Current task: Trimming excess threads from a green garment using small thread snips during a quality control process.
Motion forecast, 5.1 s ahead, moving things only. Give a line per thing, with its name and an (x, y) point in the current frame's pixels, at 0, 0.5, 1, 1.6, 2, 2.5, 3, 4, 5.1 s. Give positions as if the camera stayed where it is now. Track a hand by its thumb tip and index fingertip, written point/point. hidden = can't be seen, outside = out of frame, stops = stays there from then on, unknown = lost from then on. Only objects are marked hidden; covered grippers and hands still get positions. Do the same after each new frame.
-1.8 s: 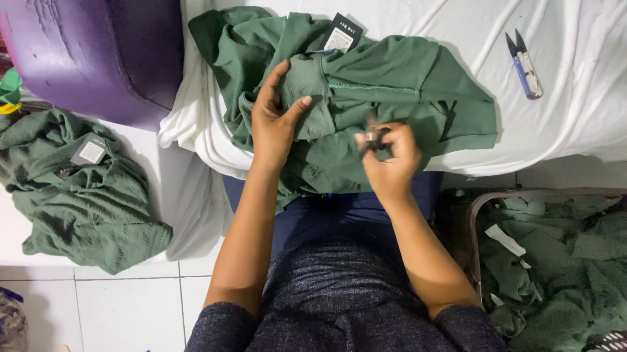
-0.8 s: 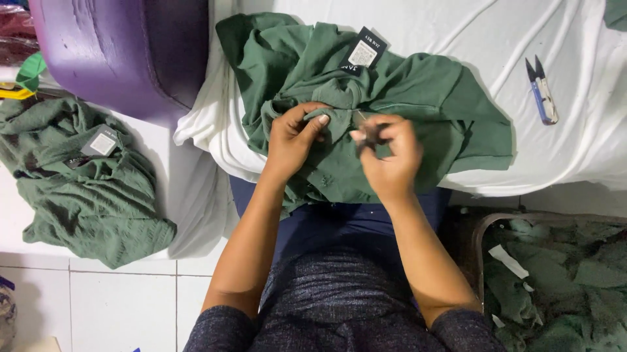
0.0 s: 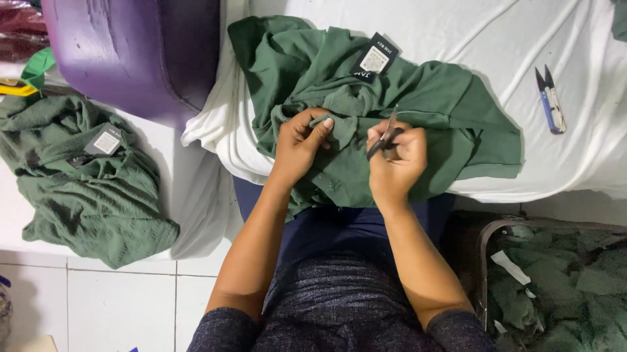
black-handled scissors: (387, 134) (359, 126) (384, 130) (382, 145) (364, 155) (359, 148) (372, 151) (359, 152) (374, 127)
right hand: (369, 131)/(388, 142) (352, 122)/(367, 136) (365, 127)/(384, 142) (367, 139)/(389, 152) (367, 161)/(383, 161) (366, 159)/(379, 161) (365, 154)/(382, 168) (359, 163)/(376, 165) (356, 120)/(379, 133)

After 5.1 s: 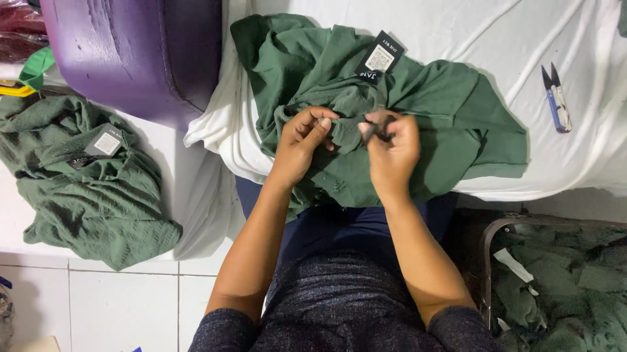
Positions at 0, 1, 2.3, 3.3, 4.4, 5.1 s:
green garment with black tag: (370, 111) (372, 108) (374, 116) (381, 112) (385, 109) (379, 111)
black-handled scissors: (380, 127) (379, 160) (387, 109) (393, 108) (392, 114) (401, 115)
left hand: (326, 120)/(335, 115) (346, 138)/(339, 132) (330, 117)/(337, 101) (336, 122)/(343, 132) (363, 144)/(357, 131) (337, 127)/(343, 134)
right hand: (362, 121)/(386, 133) (376, 175)/(398, 169) (373, 114)/(394, 121) (378, 117)/(397, 122) (372, 126)/(394, 129) (379, 123)/(399, 126)

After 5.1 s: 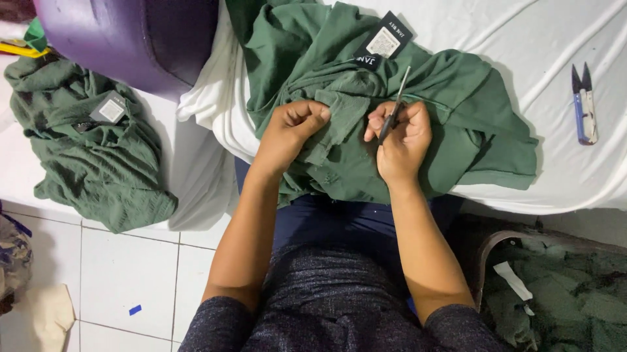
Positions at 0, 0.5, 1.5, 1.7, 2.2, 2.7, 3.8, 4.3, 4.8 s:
green garment with black tag: (370, 101) (362, 102) (352, 101) (354, 101) (354, 100) (355, 101) (356, 103) (352, 99) (351, 96)
black-handled scissors: (395, 108) (370, 147) (362, 153) (365, 154) (367, 155) (360, 156) (372, 105) (368, 145) (356, 158)
left hand: (324, 114)/(330, 122) (323, 118)/(331, 122) (318, 122)/(321, 117) (317, 121)/(321, 118) (318, 121)/(322, 118) (318, 120)/(321, 119) (318, 133)/(322, 121) (318, 134)/(323, 120) (324, 135)/(325, 112)
right hand: (370, 114)/(392, 120) (354, 155)/(388, 158) (361, 162)/(379, 164) (367, 159)/(380, 166) (366, 159)/(381, 168) (357, 167)/(377, 170) (350, 118)/(374, 124) (352, 151)/(380, 157) (355, 169)/(373, 167)

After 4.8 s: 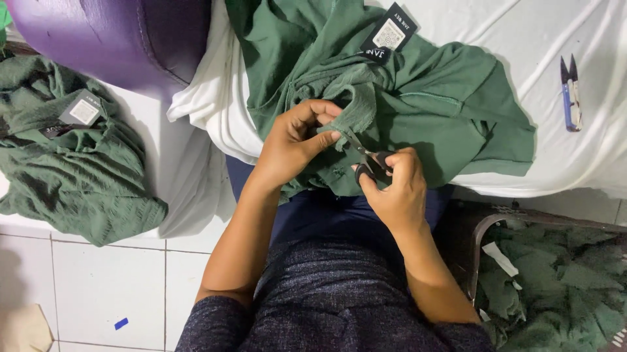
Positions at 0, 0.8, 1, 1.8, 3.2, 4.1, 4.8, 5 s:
green garment with black tag: (368, 95) (369, 94) (369, 94) (373, 99) (394, 95) (388, 77) (385, 76) (382, 77)
black-handled scissors: (367, 156) (374, 152) (379, 155) (382, 145) (426, 137) (406, 106) stops
left hand: (341, 135)/(342, 112) (340, 137)/(332, 117) (340, 136)/(329, 116) (339, 128)/(339, 108) (365, 118)/(375, 131) (378, 119)/(382, 117) (373, 118)/(377, 124) (366, 117)/(372, 124)
right hand: (365, 167)/(387, 165) (381, 161)/(398, 159) (379, 163)/(398, 164) (367, 156)/(393, 157) (400, 149)/(420, 153) (378, 119)/(403, 123) (373, 115)/(401, 119) (373, 115)/(400, 119)

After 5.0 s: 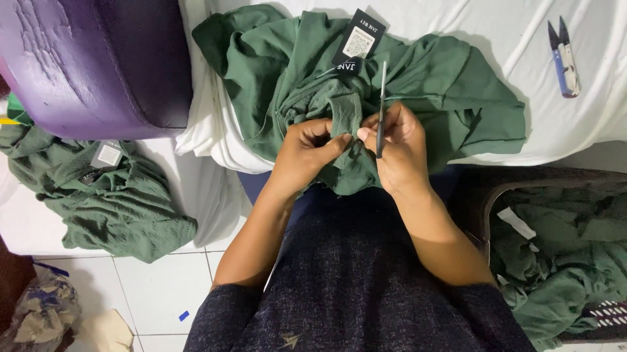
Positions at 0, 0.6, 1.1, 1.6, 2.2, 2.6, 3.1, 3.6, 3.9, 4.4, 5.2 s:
green garment with black tag: (355, 94) (355, 93) (357, 90) (363, 92) (363, 90) (364, 91) (366, 92) (367, 92) (365, 92) stops
black-handled scissors: (381, 112) (385, 105) (373, 160) (366, 153) (362, 156) (364, 158) (389, 126) (396, 131) (402, 115) (395, 123) (395, 104)
left hand: (345, 135)/(352, 141) (351, 141)/(359, 133) (354, 130)/(358, 122) (358, 128)/(361, 122) (357, 126)/(359, 116) (355, 125)/(357, 118) (353, 134)/(356, 127) (355, 134)/(358, 125) (354, 134)/(359, 126) (357, 133)/(360, 126) (335, 152)/(337, 117)
right hand: (353, 129)/(379, 128) (357, 122)/(378, 125) (354, 175)/(386, 172) (350, 168)/(384, 170) (345, 171)/(378, 170) (347, 169)/(377, 168) (368, 129)/(392, 137) (371, 133)/(398, 140) (374, 120)/(399, 134) (382, 116)/(404, 130) (371, 115)/(391, 124)

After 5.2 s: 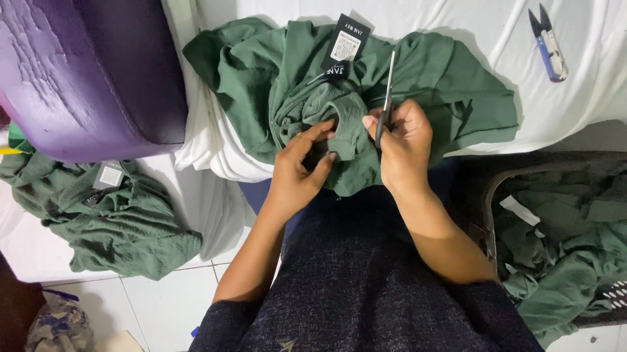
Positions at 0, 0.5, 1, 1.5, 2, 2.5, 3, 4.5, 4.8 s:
black-handled scissors: (386, 104) (377, 164) (356, 168) (358, 163) (358, 153) stops
left hand: (331, 155)/(330, 121) (343, 151)/(344, 134) (342, 139)/(339, 134) (345, 131)/(340, 134) (346, 130)/(341, 133) stops
right hand: (363, 116)/(384, 123) (356, 173)/(387, 172) (341, 182)/(371, 181) (342, 177)/(371, 176) (351, 166)/(376, 167) (357, 166)/(377, 165) (360, 160)/(379, 162) stops

